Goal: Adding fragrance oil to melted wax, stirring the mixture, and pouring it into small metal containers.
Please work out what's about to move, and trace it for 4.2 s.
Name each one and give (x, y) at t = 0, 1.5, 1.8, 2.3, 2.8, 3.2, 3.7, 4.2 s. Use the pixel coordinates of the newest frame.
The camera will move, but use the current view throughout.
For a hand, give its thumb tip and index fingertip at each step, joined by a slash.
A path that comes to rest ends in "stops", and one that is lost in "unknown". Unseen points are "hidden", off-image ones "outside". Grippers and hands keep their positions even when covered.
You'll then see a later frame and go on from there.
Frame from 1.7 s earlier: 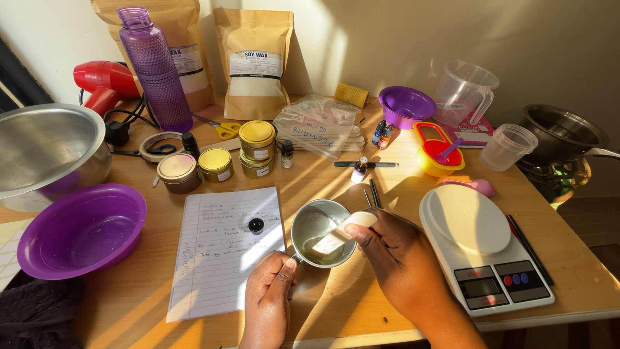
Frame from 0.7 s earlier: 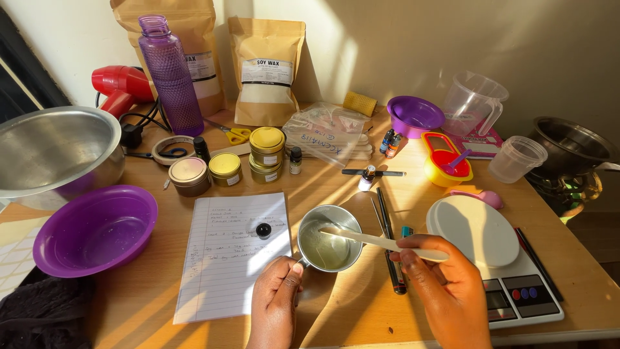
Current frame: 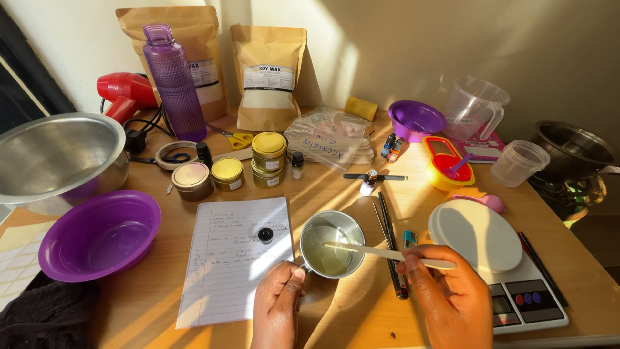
steel mug with handle: (332, 244) (331, 244) (332, 246) (331, 246) (330, 245) (331, 242) (315, 229) (243, 214)
wooden stirring stick: (389, 254) (365, 249) (349, 253) (366, 247) (358, 231) (365, 232) (356, 236) (273, 221)
left hand: (300, 271)/(299, 297) (299, 271)/(297, 299) (299, 272)/(298, 300) (300, 272)/(299, 298) (299, 272)/(296, 298) (300, 271)/(298, 297) (283, 258)/(289, 277) (202, 244)/(205, 257)
right hand: (414, 258)/(403, 256) (364, 249)/(374, 252) (350, 254)/(354, 254) (361, 249)/(372, 251) (369, 239)/(368, 237) (385, 228)/(380, 253) (375, 263)/(372, 226) (306, 252)/(304, 240)

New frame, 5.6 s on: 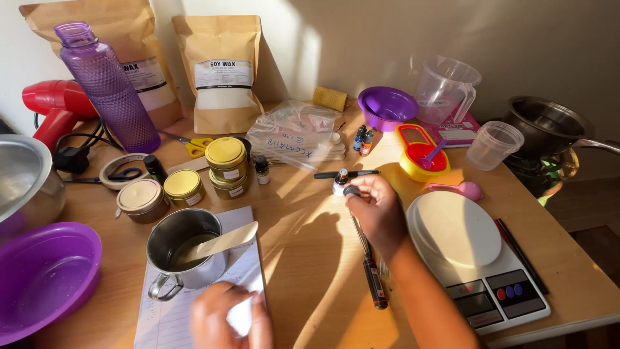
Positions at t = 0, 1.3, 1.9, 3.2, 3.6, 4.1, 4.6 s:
small black bottle cap: (352, 192) (331, 194) (329, 199) (333, 200) (336, 184) (333, 173) (330, 162)
small fragrance oil bottle: (340, 183) (321, 205) (321, 204) (325, 205) (325, 192) (327, 181) (328, 171)
closed gold tin: (227, 158) (227, 158) (227, 158) (227, 158) (227, 158) (227, 158) (237, 141)
left hand: (257, 292)/(246, 290) (326, 209)/(319, 195) (323, 209)/(321, 193) (328, 209)/(328, 194) (316, 206)/(299, 176) (289, 199)/(274, 185) (275, 190)/(257, 181)
right hand: (349, 197)/(351, 183) (334, 194)/(323, 184) (332, 200)/(329, 178) (331, 190)/(350, 211) (332, 179)/(347, 197) (307, 155)/(331, 142) (224, 157)/(238, 121)

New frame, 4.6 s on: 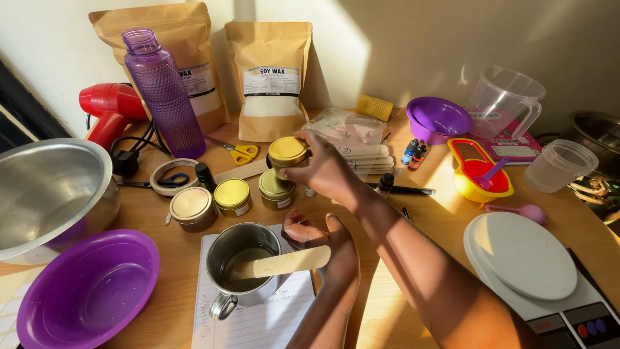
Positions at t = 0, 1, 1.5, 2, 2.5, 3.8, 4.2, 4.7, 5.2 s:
closed gold tin: (289, 156) (333, 176) stops
gold tin with white label: (277, 190) (274, 186) (356, 222) (392, 251) (398, 241) (374, 320) (370, 327) (366, 316) (376, 322)
round gold tin lid: (276, 181) (273, 180) (360, 218) (421, 249) (439, 255) (402, 271) stops
left hand: (326, 209)/(307, 198) (323, 204)/(300, 197) (356, 215)/(351, 205) (369, 223)/(403, 237) (424, 265)/(392, 224) (387, 346)/(339, 287) (378, 345)/(342, 294) (374, 344)/(336, 299) outside/(344, 286)
right hand: (281, 176)/(294, 137) (263, 198)/(283, 175) (370, 213)/(367, 210) (421, 257)/(432, 233) (426, 270)/(444, 243) outside/(382, 291) outside/(381, 298) outside/(391, 291) outside/(396, 291)

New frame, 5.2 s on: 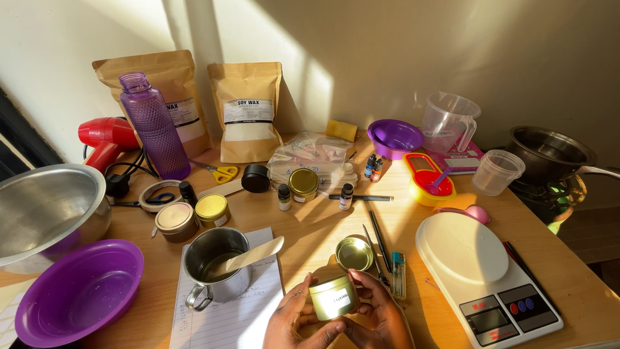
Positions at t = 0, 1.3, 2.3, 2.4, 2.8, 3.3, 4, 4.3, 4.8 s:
steel mug with handle: (219, 264) (219, 264) (265, 260) (278, 262) (300, 263) (305, 260) stops
wooden stirring stick: (249, 257) (249, 257) (305, 251) (329, 256) (368, 271) (370, 278) (376, 278) stops
left hand: (341, 326)/(310, 273) (199, 333)/(179, 307) (231, 268)/(231, 302) (243, 268)/(239, 301) (278, 267)/(277, 284) (290, 263)/(277, 288) (294, 266)/(283, 292) (294, 268)/(283, 294) (299, 269)/(280, 297)
right hand: (338, 321)/(352, 273) (346, 314)/(356, 289) (339, 266)/(322, 248) (363, 270)/(348, 253) (401, 291)/(379, 271) (402, 302)/(383, 277) stops

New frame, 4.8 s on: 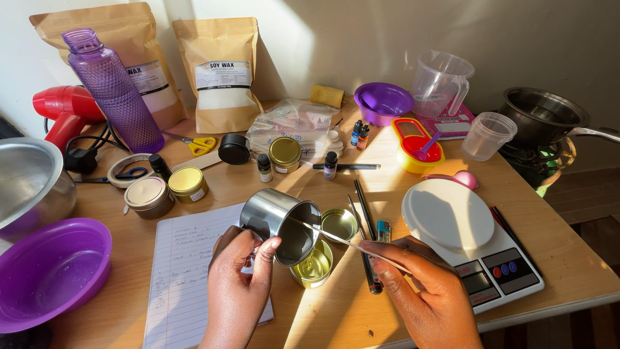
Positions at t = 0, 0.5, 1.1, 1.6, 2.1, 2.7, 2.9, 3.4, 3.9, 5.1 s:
steel mug with handle: (281, 226) (281, 224) (282, 223) (280, 222) (281, 223) (285, 224) (286, 226) (290, 222) (293, 223) (301, 220)
wooden stirring stick: (355, 245) (360, 241) (364, 239) (364, 241) (366, 245) (365, 253) (368, 257) (368, 261) (373, 264) (377, 270)
left hand: (273, 238)/(254, 268) (274, 239)/(257, 265) (277, 240)/(255, 267) (276, 243)/(257, 269) (278, 245)/(254, 274) (285, 250)/(266, 277) (288, 255)/(264, 281) (293, 253)/(263, 280) (297, 256)/(267, 284) (310, 265)/(290, 278)
right hand: (381, 266)/(363, 243) (389, 260)/(374, 240) (398, 261)/(378, 240) (397, 263)/(377, 244) (394, 275)/(377, 249) (393, 284)/(376, 261) (391, 287)/(377, 262) (387, 293)/(374, 270) (390, 295)/(376, 271) (388, 298)/(379, 280)

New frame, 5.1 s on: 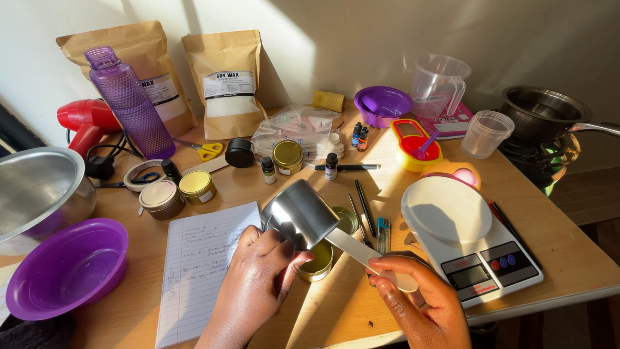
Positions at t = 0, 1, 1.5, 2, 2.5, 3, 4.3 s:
steel mug with handle: (300, 215) (312, 218) (315, 220) (309, 219) (307, 218) (310, 218) (312, 220)
wooden stirring stick: (370, 259) (375, 270) (379, 272) (369, 260) (366, 272) (374, 263) (376, 268)
left hand: (307, 254)/(289, 267) (314, 261)/(309, 261) (315, 263)/(309, 264) (308, 261)/(314, 262) (305, 260)/(307, 262) (309, 263)/(305, 266) (309, 263)/(312, 267)
right hand: (380, 284)/(372, 268) (382, 291)/(373, 275) (385, 295)/(378, 278) (371, 279)/(364, 266) (378, 296)/(371, 284) (385, 280)/(377, 273) (385, 287)/(381, 276)

